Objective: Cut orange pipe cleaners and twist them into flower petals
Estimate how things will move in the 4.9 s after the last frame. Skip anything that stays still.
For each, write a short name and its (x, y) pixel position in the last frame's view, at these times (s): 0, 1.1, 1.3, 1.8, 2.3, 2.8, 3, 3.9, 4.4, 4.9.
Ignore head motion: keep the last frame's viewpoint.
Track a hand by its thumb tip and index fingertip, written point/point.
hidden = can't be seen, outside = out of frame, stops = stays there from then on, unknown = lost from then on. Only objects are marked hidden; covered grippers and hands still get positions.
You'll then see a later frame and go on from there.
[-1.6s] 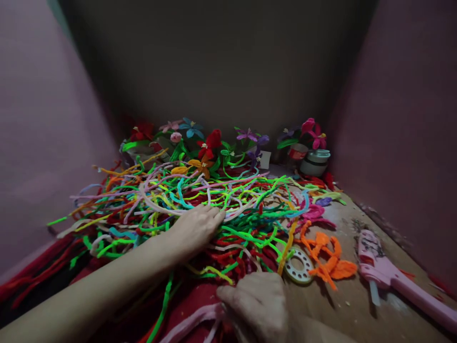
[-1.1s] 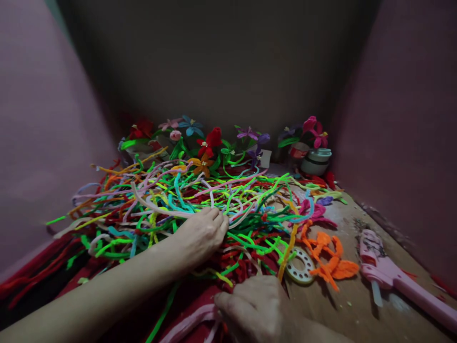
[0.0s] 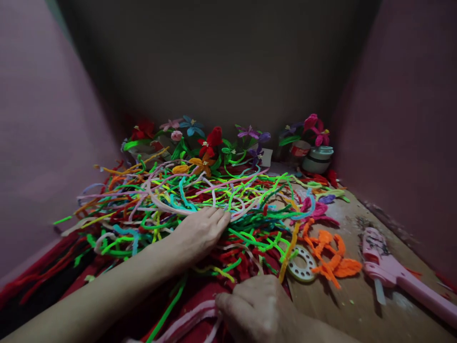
tangled pile of multicolored pipe cleaners: (198, 207) (198, 209) (198, 208) (197, 209) (198, 210) (199, 209) (200, 209) (198, 205) (197, 196) (199, 200)
bunch of pale pink pipe cleaners: (201, 311) (199, 311) (200, 307) (198, 309) (199, 308) (199, 307) (200, 305) (197, 302) (197, 294) (195, 294)
left hand: (220, 227)/(229, 220) (200, 199)/(203, 202) (202, 198)/(202, 203) (204, 194)/(206, 197) (208, 203)/(206, 209) (210, 205)/(208, 211) (213, 208)/(211, 212) (205, 210)/(205, 210) (211, 177)/(214, 172) (215, 178)/(213, 180)
right hand: (229, 308)/(218, 307) (226, 308)/(218, 307) (229, 305)/(220, 309) (230, 308)/(224, 317) (231, 308)/(226, 316) (230, 306)/(223, 314) (231, 304)/(223, 311) (226, 310)/(218, 306) (231, 293)/(220, 286) (227, 295)/(220, 296)

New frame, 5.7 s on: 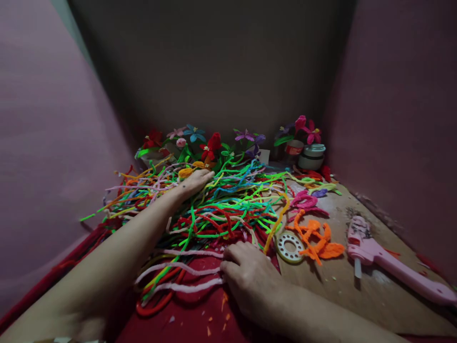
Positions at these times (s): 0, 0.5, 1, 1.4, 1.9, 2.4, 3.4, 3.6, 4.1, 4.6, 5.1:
single pale pink pipe cleaner: hidden hidden hidden hidden hidden hidden hidden hidden hidden (224, 213) (236, 204)
left hand: (216, 175)/(214, 180) (215, 184)/(215, 181) (212, 182)/(209, 188) (212, 183)/(210, 188) (216, 184)/(214, 188) (210, 192)/(212, 177) (213, 199)/(212, 202) (213, 200)/(211, 201) (212, 197)/(210, 200) (212, 199)/(215, 201) (212, 198)/(208, 201)
right hand: (225, 273)/(225, 276) (226, 273)/(223, 275) (221, 239)/(207, 236) (228, 235)/(219, 234) (231, 248)/(221, 232) (230, 245)/(220, 233) (226, 252)/(218, 243) (222, 259)/(214, 250) (224, 250)/(216, 242) (228, 218)/(225, 218) (239, 205)/(244, 212)

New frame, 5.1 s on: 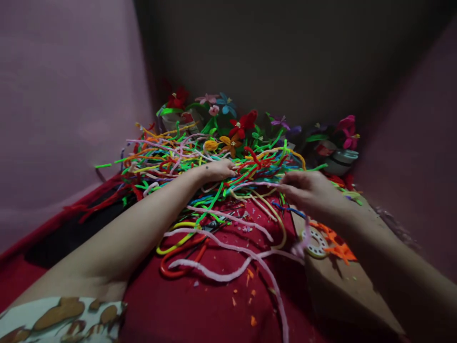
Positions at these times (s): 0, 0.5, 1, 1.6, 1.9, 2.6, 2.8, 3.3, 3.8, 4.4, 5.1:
bunch of pale pink pipe cleaners: (230, 248) (230, 248) (230, 248) (230, 248) (230, 248) (230, 248) (230, 248) (230, 248) (225, 234) (232, 223) (210, 243)
single pale pink pipe cleaner: (275, 188) (275, 221) (230, 230) (225, 230) (226, 228) (229, 230) (229, 229) (219, 141) hidden hidden hidden
left hand: (236, 177)/(232, 179) (242, 191)/(246, 187) (216, 233)/(220, 232) (188, 233)/(189, 239) (188, 235)/(181, 246) (175, 228)/(172, 239) (178, 229)/(171, 240) (185, 150)/(182, 158) (239, 217)/(243, 206) (230, 220)/(217, 228) (227, 167)/(228, 167)
right hand: (280, 189)/(282, 197) (280, 224)/(279, 230) (228, 230)/(233, 235) (250, 239)/(255, 247) (256, 236)/(260, 247) (279, 232)/(286, 245) (275, 228)/(288, 240) (252, 271)/(243, 235) (244, 239)/(241, 240) (251, 230)/(240, 222) (243, 242)/(235, 230)

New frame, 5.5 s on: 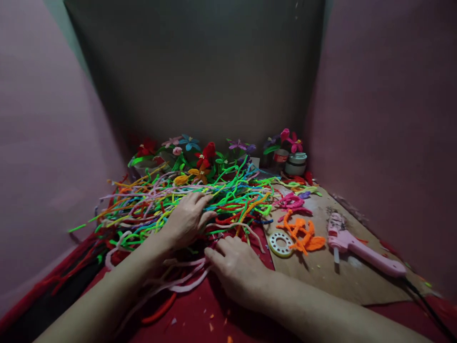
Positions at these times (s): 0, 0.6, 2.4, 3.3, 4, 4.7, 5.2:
bunch of pale pink pipe cleaners: (187, 275) (219, 263) stops
purple pipe cleaner flowers in a pot: (239, 152) (239, 152) (239, 152) (220, 147) (226, 150) stops
left hand: (216, 216)/(215, 201) (219, 216)/(225, 200) (229, 203)/(234, 200) (234, 170)/(236, 167) (236, 174)/(236, 174) (238, 179)/(238, 173) (238, 179)/(238, 173)
right hand: (215, 266)/(208, 256) (239, 203)/(236, 210) (244, 161)/(245, 162) unknown

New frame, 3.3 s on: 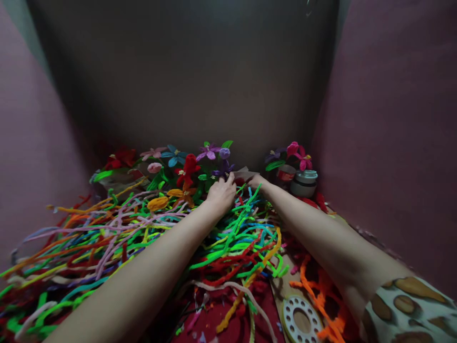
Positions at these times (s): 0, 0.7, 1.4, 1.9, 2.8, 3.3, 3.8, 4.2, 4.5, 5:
bunch of red pipe cleaners: hidden hidden hidden hidden hidden (260, 179) (324, 39) (126, 190) (130, 266) (167, 263)
purple pipe cleaner flowers in a pot: (214, 162) (221, 164) (225, 166) (224, 167) hidden hidden hidden (167, 202) stops
left hand: (231, 190)/(233, 186) (233, 195)/(233, 193) (236, 200)/(235, 192) (235, 200)/(235, 192) unknown

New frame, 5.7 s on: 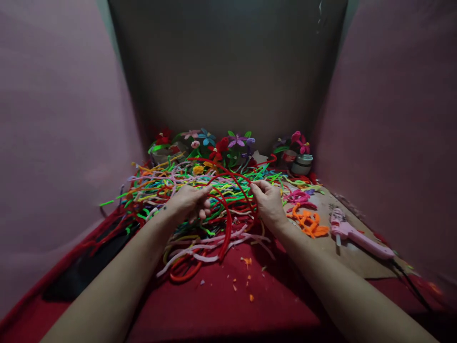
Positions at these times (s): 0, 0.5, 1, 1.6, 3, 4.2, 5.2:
bunch of red pipe cleaners: (227, 186) (224, 191) (217, 190) (229, 197) (224, 202) (228, 202) (229, 204)
left hand: (215, 189)/(211, 202) (219, 184)/(223, 186) (214, 182)/(219, 184) (230, 197)/(233, 195) (214, 188)/(212, 189) (225, 196)/(222, 194) (226, 195)/(223, 196)
right hand: (251, 185)/(248, 189) (244, 192)/(240, 193) (236, 195)/(226, 195) (239, 194)/(235, 192) (231, 207)/(230, 212) (234, 205)/(231, 207) (236, 206)/(231, 208)

